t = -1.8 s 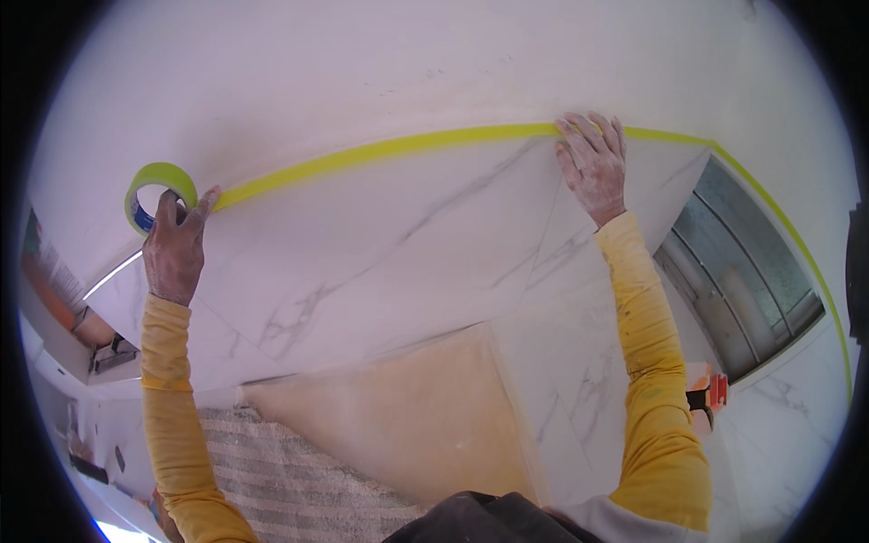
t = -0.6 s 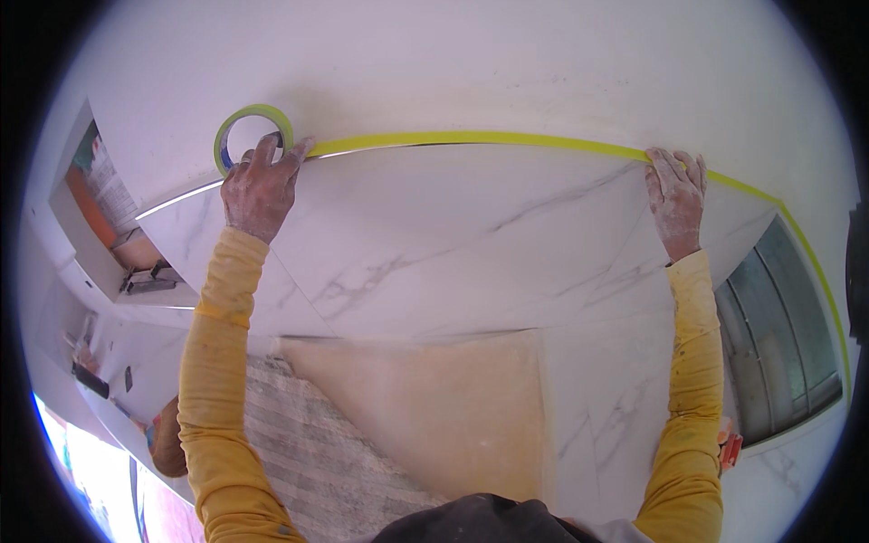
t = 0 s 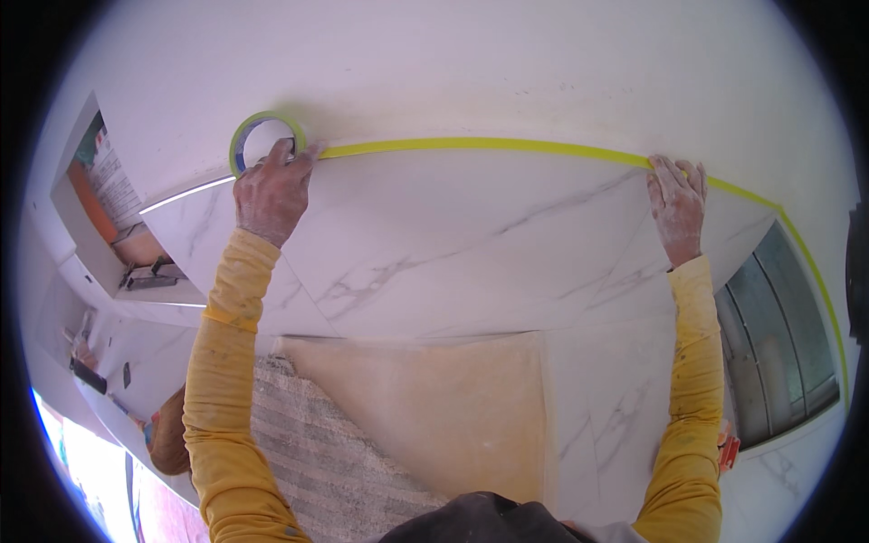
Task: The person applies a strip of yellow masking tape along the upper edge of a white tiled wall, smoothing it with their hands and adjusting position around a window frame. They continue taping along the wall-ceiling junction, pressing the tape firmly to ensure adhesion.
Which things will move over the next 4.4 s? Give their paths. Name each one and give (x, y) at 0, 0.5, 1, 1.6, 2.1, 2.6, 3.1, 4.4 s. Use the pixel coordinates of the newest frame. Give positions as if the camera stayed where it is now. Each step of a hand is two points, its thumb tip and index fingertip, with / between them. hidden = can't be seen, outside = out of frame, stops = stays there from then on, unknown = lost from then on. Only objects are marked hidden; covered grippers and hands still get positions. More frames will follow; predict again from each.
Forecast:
roll of yellow masking tape: (267, 148) (266, 147) (270, 142) (281, 157) (206, 174) (159, 206) (123, 211) (127, 208)
left hand: (306, 165)/(317, 144) (298, 170)/(319, 147) (306, 161)/(292, 109) (256, 102)/(249, 115) (167, 126)/(164, 142) (135, 170)/(139, 160) (132, 189)/(111, 174) (139, 192)/(127, 168)
right hand: (654, 178)/(656, 157) (539, 171)/(534, 147) (417, 183)/(410, 122) (420, 175)/(414, 120) (423, 172)/(414, 118) (457, 170)/(442, 110) (470, 169)/(448, 113) (478, 153)/(472, 119)

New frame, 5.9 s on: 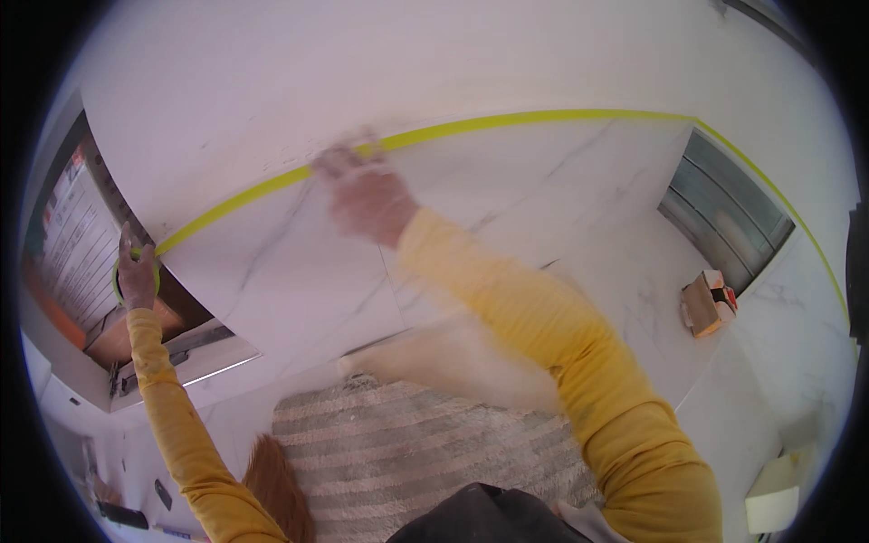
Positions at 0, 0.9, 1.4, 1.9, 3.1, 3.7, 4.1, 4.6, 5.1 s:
right hand: (344, 198)/(328, 165) (557, 126)/(554, 102) (553, 126)/(552, 107) (554, 128)/(551, 107) (574, 133)/(560, 106) (579, 128)/(562, 101) (580, 128)/(564, 101) (579, 129)/(564, 102) (428, 167)/(419, 131)

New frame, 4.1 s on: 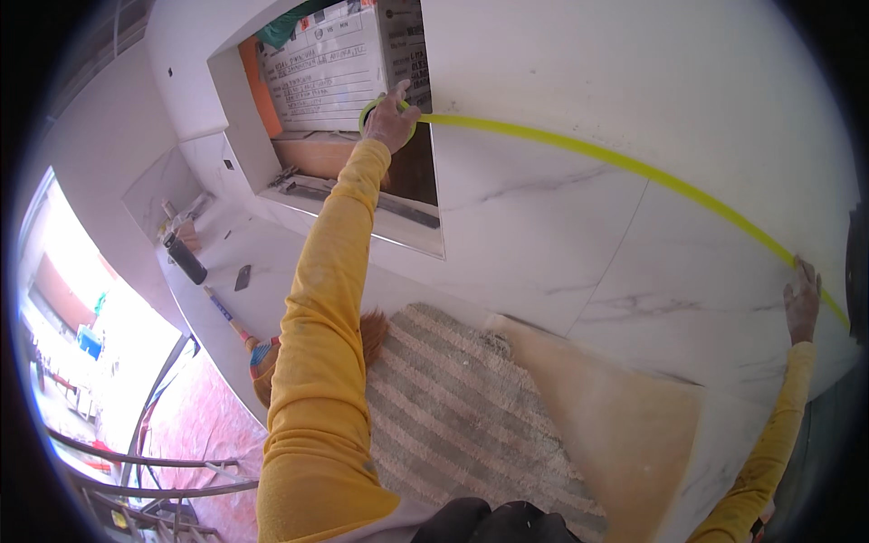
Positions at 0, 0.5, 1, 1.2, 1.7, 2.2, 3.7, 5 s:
roll of yellow masking tape: (387, 119) (389, 119) (385, 130) (389, 132) (415, 141) (410, 144) (420, 148) (420, 148)
left hand: (416, 110)/(404, 82) (416, 108)/(406, 82) (414, 113)/(406, 89) (418, 111)/(409, 89) (424, 112)/(420, 98) (423, 124)/(405, 102) (702, 264)/(699, 198) (708, 287)/(710, 218)
right hand: (797, 290)/(800, 256) (795, 290)/(799, 257) (687, 229)/(699, 195) (534, 187)/(549, 144) (508, 163)/(519, 114) (463, 181)/(463, 124) (823, 304)/(831, 319) (777, 388)/(777, 378)

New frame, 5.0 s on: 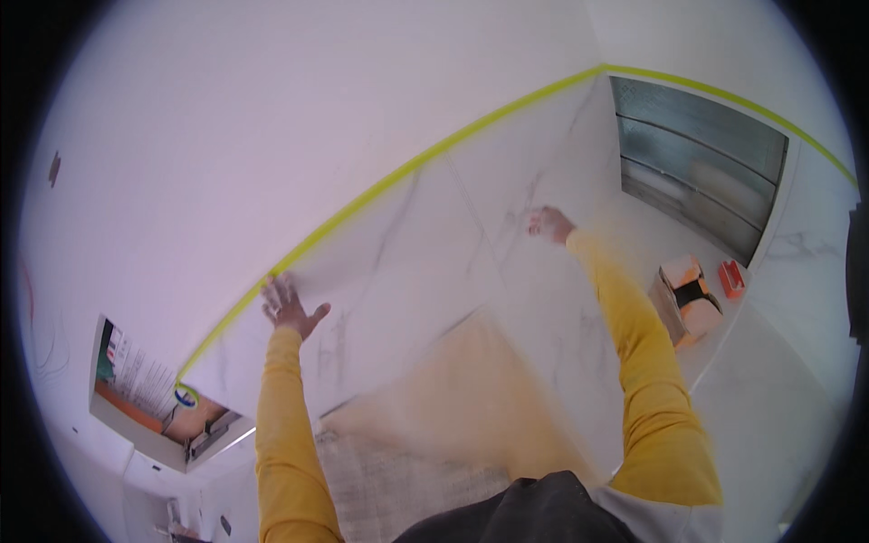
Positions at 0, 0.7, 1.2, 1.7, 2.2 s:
left hand: (326, 309)/(285, 280) outside outside outside outside
right hand: (525, 232)/(520, 225) (503, 496)/(506, 499) outside outside outside

